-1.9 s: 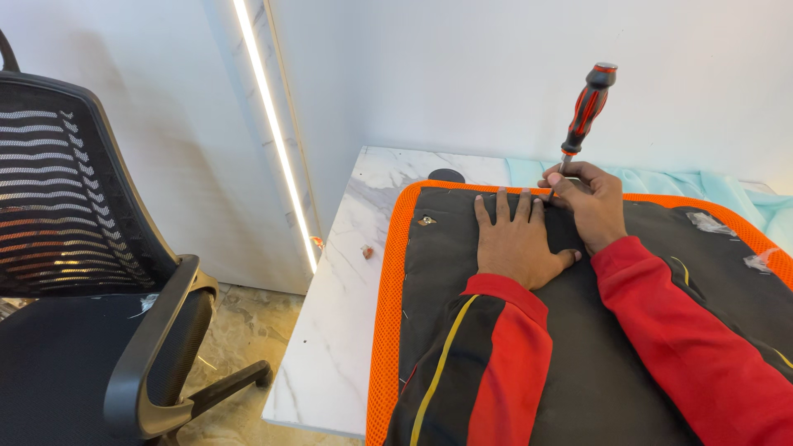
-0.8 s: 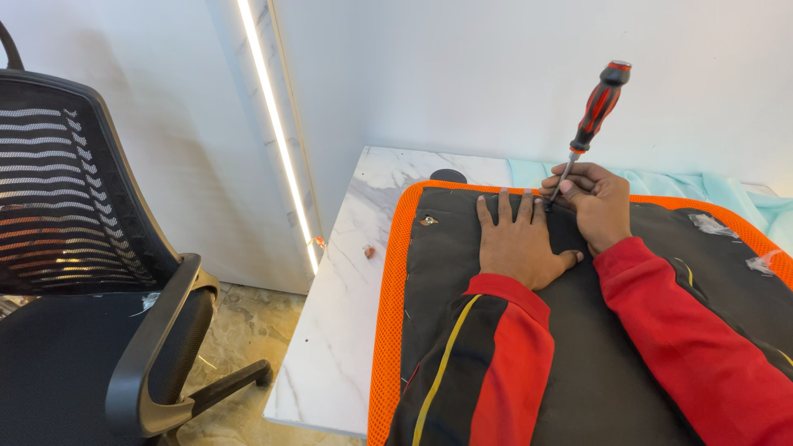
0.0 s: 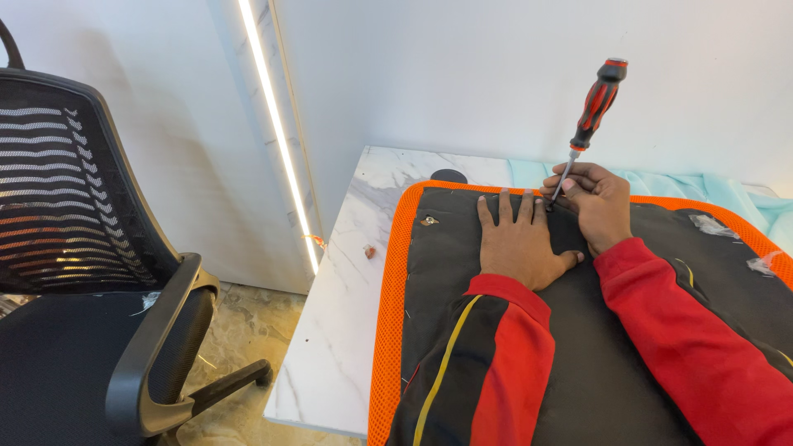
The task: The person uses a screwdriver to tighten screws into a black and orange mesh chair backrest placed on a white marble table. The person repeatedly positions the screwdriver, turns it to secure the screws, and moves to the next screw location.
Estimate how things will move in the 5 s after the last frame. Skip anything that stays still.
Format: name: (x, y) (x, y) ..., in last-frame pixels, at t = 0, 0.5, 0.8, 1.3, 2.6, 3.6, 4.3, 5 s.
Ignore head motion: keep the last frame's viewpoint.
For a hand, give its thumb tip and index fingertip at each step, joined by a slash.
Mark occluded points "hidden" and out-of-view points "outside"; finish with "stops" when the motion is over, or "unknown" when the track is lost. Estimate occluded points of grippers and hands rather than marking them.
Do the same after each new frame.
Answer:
red and black screwdriver: (586, 130) (590, 130) (596, 133) (587, 124) (586, 120) (601, 124) (604, 121) (609, 127)

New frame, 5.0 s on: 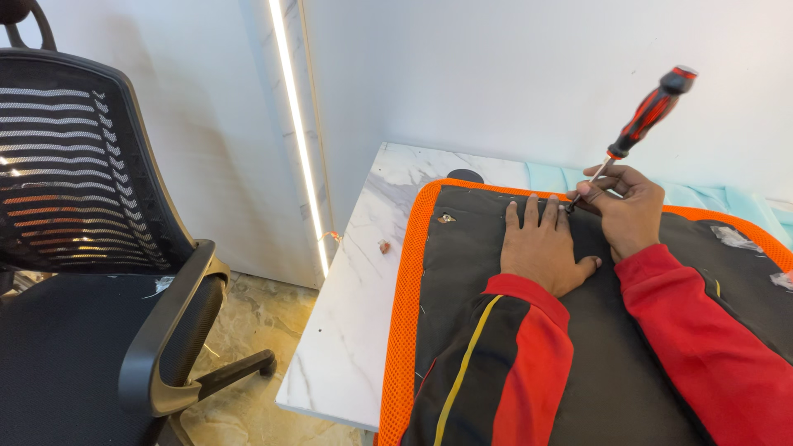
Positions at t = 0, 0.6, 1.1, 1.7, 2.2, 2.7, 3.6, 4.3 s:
red and black screwdriver: (628, 136) (618, 136) (626, 134) (630, 133) (514, 192) (524, 195) (530, 199) (534, 199)
small black screw: (570, 208) (565, 208) (567, 209) (558, 209) (558, 211) (554, 211) (558, 214) hidden
left hand: (595, 264)/(558, 203) (593, 263)/(555, 203) (591, 263)/(554, 203) (587, 202)/(530, 167) (527, 192)/(496, 163) (538, 197)/(503, 166) (546, 199)/(506, 167) (553, 194)/(513, 166)
right hand: (583, 183)/(587, 174) (577, 187)/(582, 174) (585, 186)/(585, 172) (582, 188)/(577, 172) (563, 199)/(574, 203) (562, 208)/(560, 206) (569, 212)/(564, 208) (564, 211)/(565, 199)

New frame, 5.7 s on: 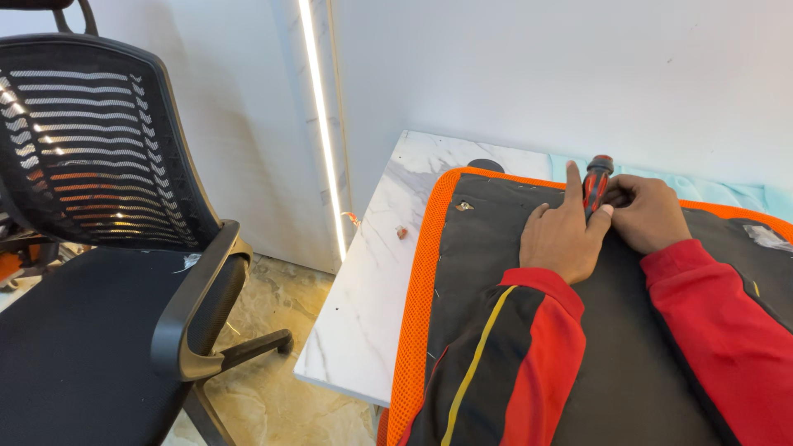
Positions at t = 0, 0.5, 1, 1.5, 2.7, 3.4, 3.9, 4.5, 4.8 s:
red and black screwdriver: (590, 207) (597, 216) (580, 215) (647, 217) (718, 247) outside outside outside outside
black and orange chair backrest: (619, 317) (619, 317) (619, 317) (661, 333) (603, 313) (591, 308) stops
left hand: (609, 211)/(566, 165) (605, 230)/(580, 198) (588, 227)/(562, 192) (649, 242)/(632, 221) (686, 261)/(693, 242) outside outside outside outside
right hand: (603, 205)/(601, 193) (590, 204)/(591, 188) (606, 195)/(609, 183) (782, 250)/(772, 248) (773, 371)/(772, 357) (753, 361)/(776, 340) outside/(788, 313) outside outside

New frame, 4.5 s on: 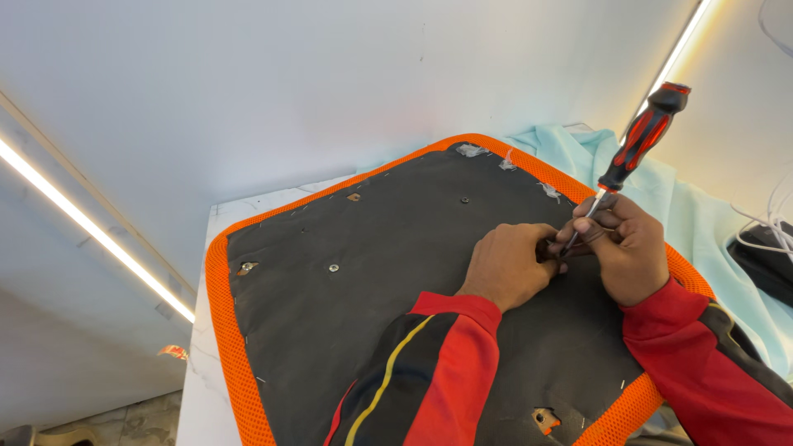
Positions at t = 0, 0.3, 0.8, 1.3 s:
red and black screwdriver: (617, 173) (621, 170) (636, 175) (617, 183)
left hand: (564, 266)/(556, 246) (554, 255)/(561, 241) (564, 248)/(564, 238) (567, 268)/(565, 254)
right hand: (582, 220)/(577, 215) (587, 219)/(584, 212) (597, 216)/(594, 212) (584, 225)/(585, 218)

